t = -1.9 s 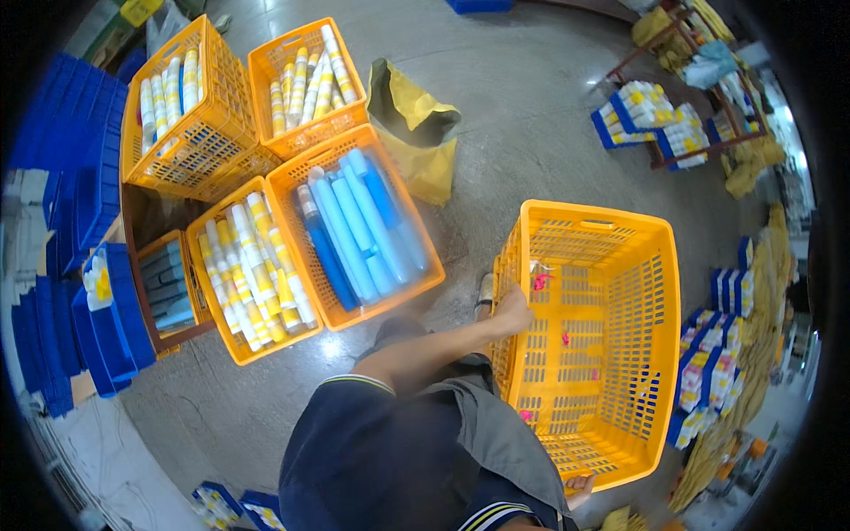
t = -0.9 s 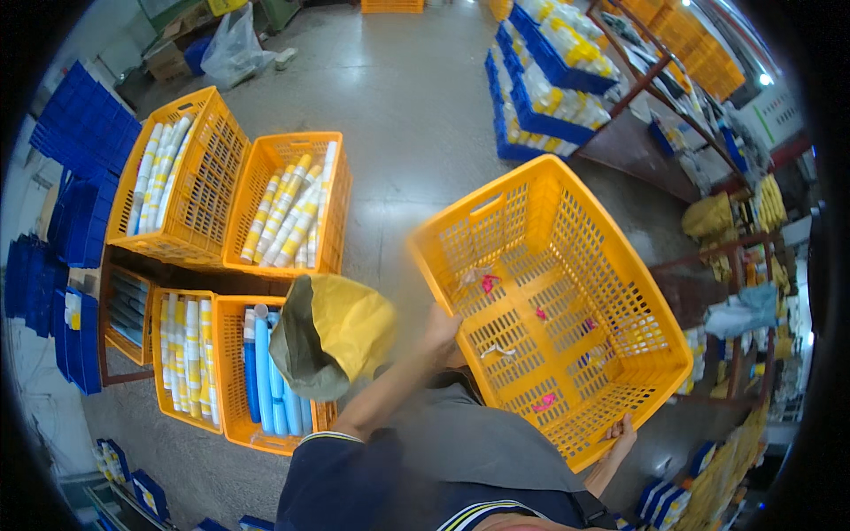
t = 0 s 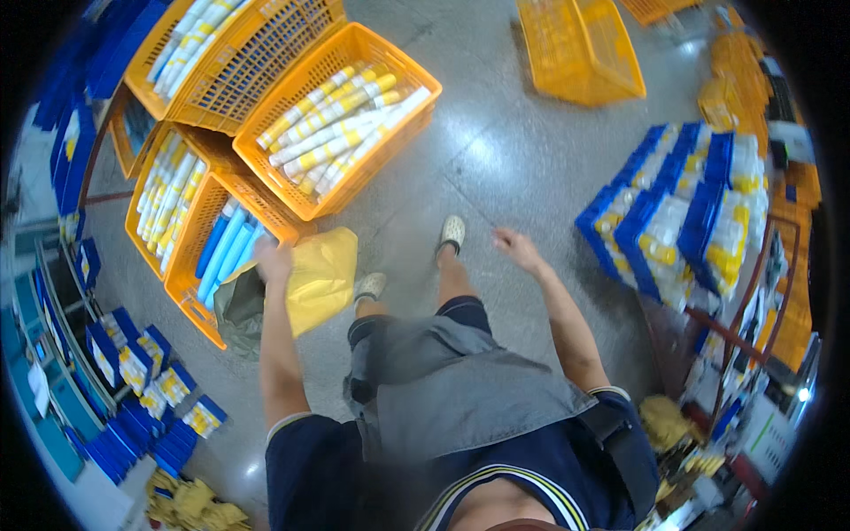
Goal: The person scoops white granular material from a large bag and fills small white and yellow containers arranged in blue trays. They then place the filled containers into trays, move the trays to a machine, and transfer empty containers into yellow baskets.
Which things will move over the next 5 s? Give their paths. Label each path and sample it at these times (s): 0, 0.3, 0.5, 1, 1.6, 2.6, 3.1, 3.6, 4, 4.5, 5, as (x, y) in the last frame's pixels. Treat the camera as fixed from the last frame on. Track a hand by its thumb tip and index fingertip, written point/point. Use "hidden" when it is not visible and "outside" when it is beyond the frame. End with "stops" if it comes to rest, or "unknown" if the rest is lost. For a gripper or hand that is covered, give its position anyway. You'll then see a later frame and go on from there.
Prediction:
yellow woven sack: (299, 285) (296, 285) (310, 285) (321, 290) (399, 341) (522, 376) (579, 412) (585, 427) (589, 431) (593, 436) (593, 444)
left hand: (287, 238)/(267, 232) (263, 256)/(239, 239) (301, 267)/(297, 247) (304, 294)/(303, 282) (380, 339)/(379, 324) (507, 372)/(507, 362) (561, 415)/(560, 412) (566, 432)/(566, 430) (585, 424)/(586, 421) (613, 434)/(614, 429) (610, 430)/(609, 426)
right hand: (500, 243)/(500, 232) (487, 370)/(492, 371) (456, 393)/(459, 392) (426, 431)/(429, 429) (432, 451)/(429, 448) (500, 453)/(496, 453) (517, 456)/(515, 453) (486, 467)/(482, 463) (578, 428)/(570, 429) (603, 426)/(595, 422) (585, 443)/(583, 440)

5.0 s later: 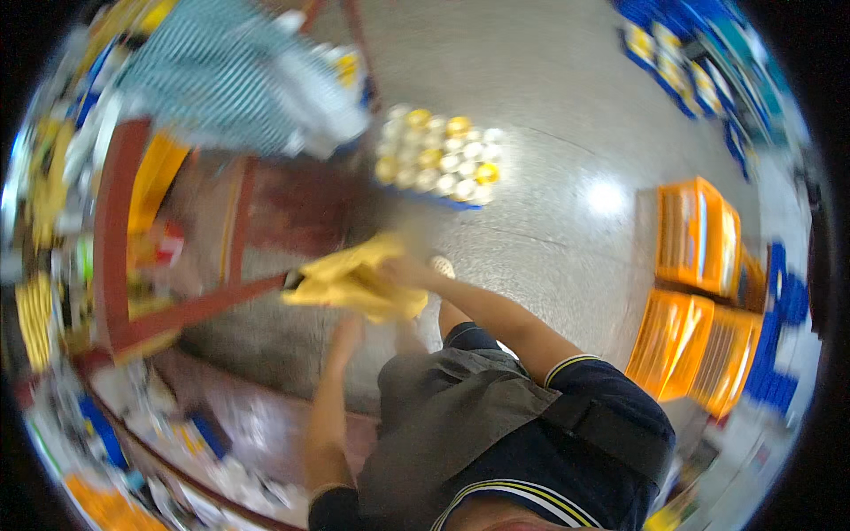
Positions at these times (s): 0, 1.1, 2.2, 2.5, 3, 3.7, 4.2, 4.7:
yellow woven sack: (359, 279) hidden (378, 298) stops
orange crate of white and yellow cup stacks: (665, 354) (665, 354) (665, 354) (663, 346) (657, 346) (641, 318) (653, 323) (653, 323)
left hand: (358, 322)/(357, 321) (540, 173)/(534, 172) (702, 171)/(698, 171) (702, 209)/(698, 208) (700, 227)/(694, 227) (675, 212)/(672, 211) (668, 303)/(665, 303) (656, 307)/(655, 304)
right hand: (384, 272)/(384, 271) (652, 237)/(647, 238) (690, 267)/(685, 269) (689, 294)/(684, 300) (679, 294)/(675, 302) (657, 266)/(651, 268) (601, 335)/(593, 331) (585, 393)/(577, 390)

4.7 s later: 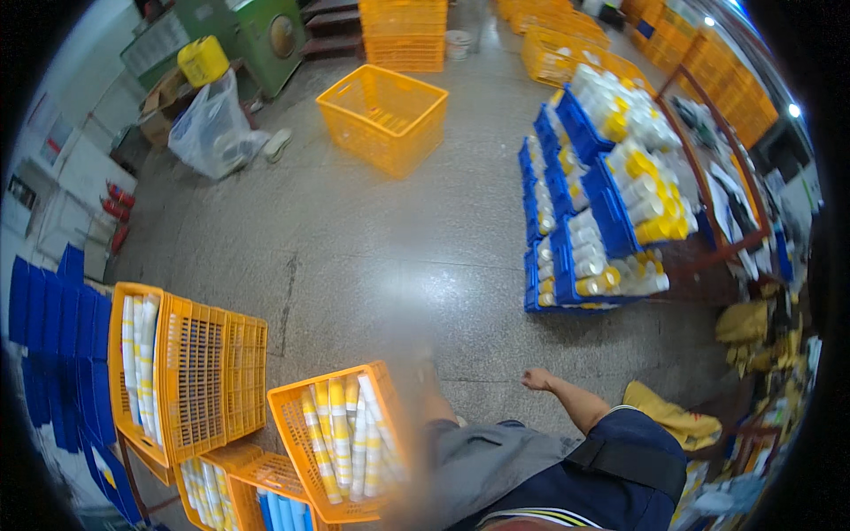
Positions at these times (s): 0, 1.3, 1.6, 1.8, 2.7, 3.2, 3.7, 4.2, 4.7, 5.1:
white perforated shoe insole: (278, 143) (278, 143) (278, 143) (278, 143) (281, 147) (221, 119) hidden hidden hidden hidden
left hand: (389, 471)/(390, 474) (311, 215)/(313, 220) (283, 159)/(286, 162) (281, 184)/(285, 187) (297, 156)/(302, 156) (284, 153)/(290, 154) (318, 154)/(326, 152) (340, 205)/(341, 206) (419, 260)/(419, 257) (431, 450)/(441, 454)
right hand: (522, 381)/(526, 379) (409, 122)/(414, 126) (399, 100)/(405, 105) (384, 94)/(390, 98) (296, 141)/(302, 135) (243, 108)/(248, 112) (229, 101)/(230, 97) (256, 181)/(258, 183) (271, 310)/(272, 309) (313, 378)/(308, 376)

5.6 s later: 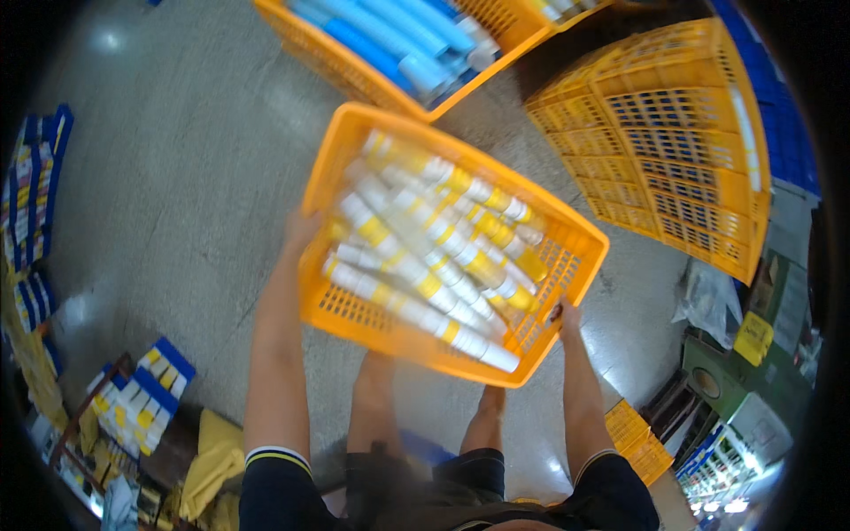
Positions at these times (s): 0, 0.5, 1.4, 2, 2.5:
orange crate of white and yellow cup stacks: (445, 247) (344, 410) hidden hidden hidden
left hand: (318, 212)/(315, 211) (174, 410)/(180, 410) unknown
right hand: (562, 293)/(559, 304) (648, 314)/(644, 331) outside outside outside

